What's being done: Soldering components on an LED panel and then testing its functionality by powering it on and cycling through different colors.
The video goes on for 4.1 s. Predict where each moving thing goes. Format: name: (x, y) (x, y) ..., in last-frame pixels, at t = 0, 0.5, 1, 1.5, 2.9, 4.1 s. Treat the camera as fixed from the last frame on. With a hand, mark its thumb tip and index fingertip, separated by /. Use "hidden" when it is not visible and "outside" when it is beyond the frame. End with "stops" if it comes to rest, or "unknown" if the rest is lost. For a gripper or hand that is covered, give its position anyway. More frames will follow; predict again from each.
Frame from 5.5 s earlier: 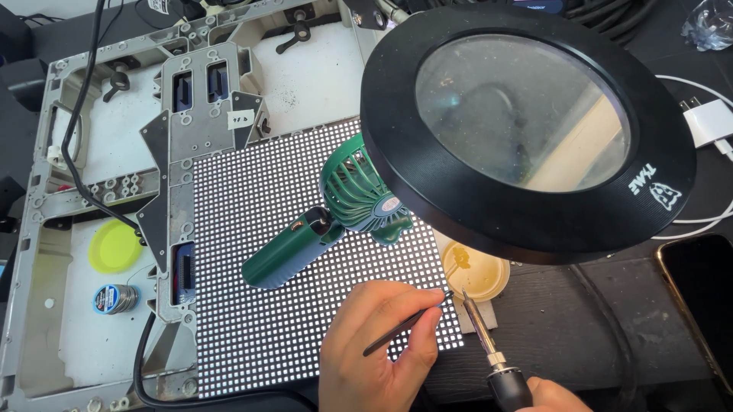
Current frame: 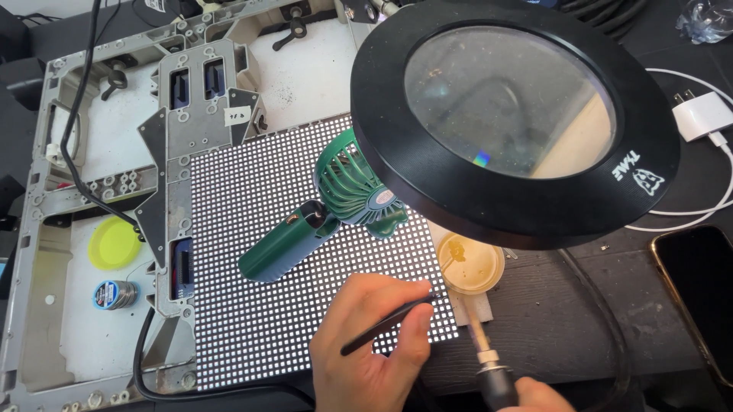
black-handled soldering iron: hidden (471, 348) outside outside outside (547, 363)
black tweezers: (387, 322) outside outside outside outside hidden
left hand: (425, 307)/(427, 290) outside outside outside outside outside

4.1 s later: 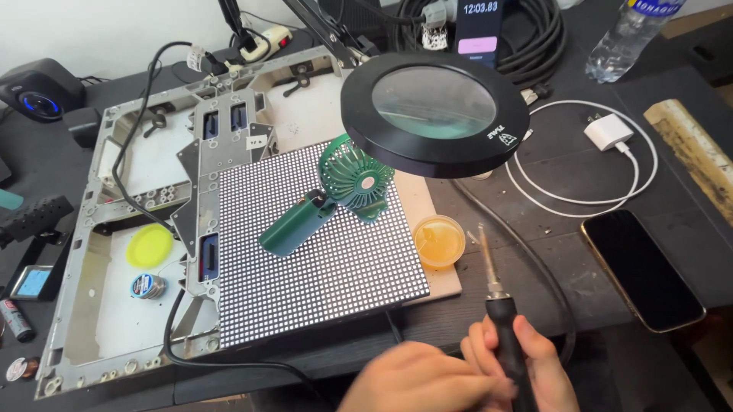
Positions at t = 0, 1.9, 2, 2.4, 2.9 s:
black-handled soldering iron: (500, 309) hidden hidden (453, 346) (451, 346)
left hand: (481, 408)/(496, 391) (396, 270)/(397, 270) stops

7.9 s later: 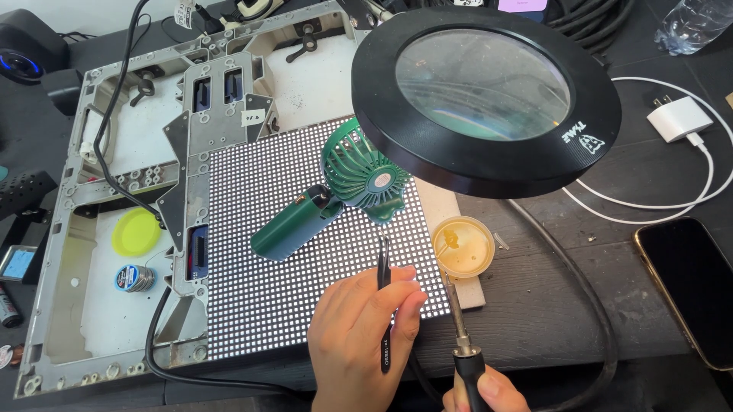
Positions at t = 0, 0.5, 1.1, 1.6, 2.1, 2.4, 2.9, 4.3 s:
black-handled soldering iron: hidden hidden (517, 355) (513, 310) (518, 321) (526, 318) (512, 280) (589, 321)
left hand: (415, 296)/(415, 293) (415, 296)/(415, 293) (411, 297)/(412, 294) (407, 304)/(406, 300) (401, 300)/(398, 300) (401, 306)/(399, 298) (408, 309)/(402, 300) outside

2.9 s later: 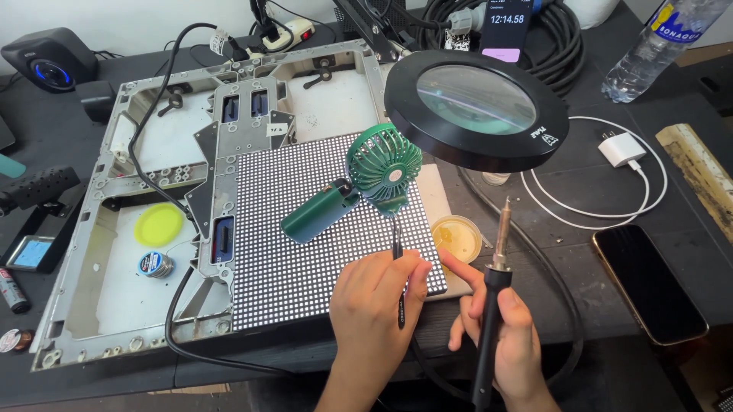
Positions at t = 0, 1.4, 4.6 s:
black-handled soldering iron: (497, 279) (556, 309) (47, 181)
left hand: (424, 267)/(418, 263) (543, 405)/(552, 386) outside
right hand: (504, 291)/(476, 319) (591, 346)/(542, 352) (515, 234)/(498, 229)

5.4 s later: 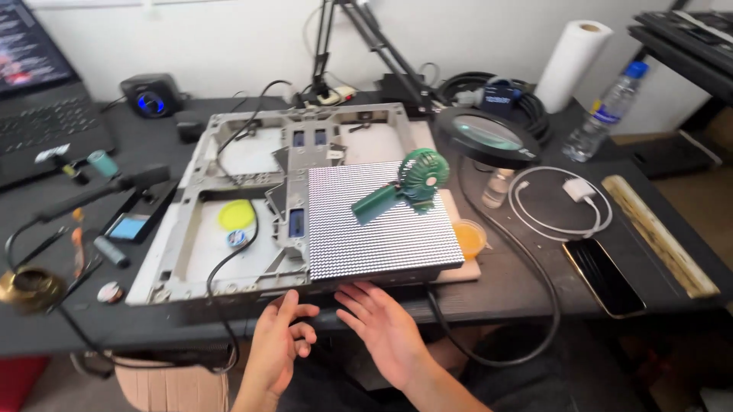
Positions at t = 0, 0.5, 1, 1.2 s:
grey metal cabinet frame with LED panel: (312, 180) (312, 180) (294, 177) (294, 179)
left hand: (294, 292)/(299, 298) (288, 282)/(287, 316) (286, 274)/(286, 291) (285, 276)/(287, 290)
right hand: (371, 290)/(351, 280) (354, 291)/(340, 282) (324, 257)/(308, 253) (317, 250)/(302, 246)

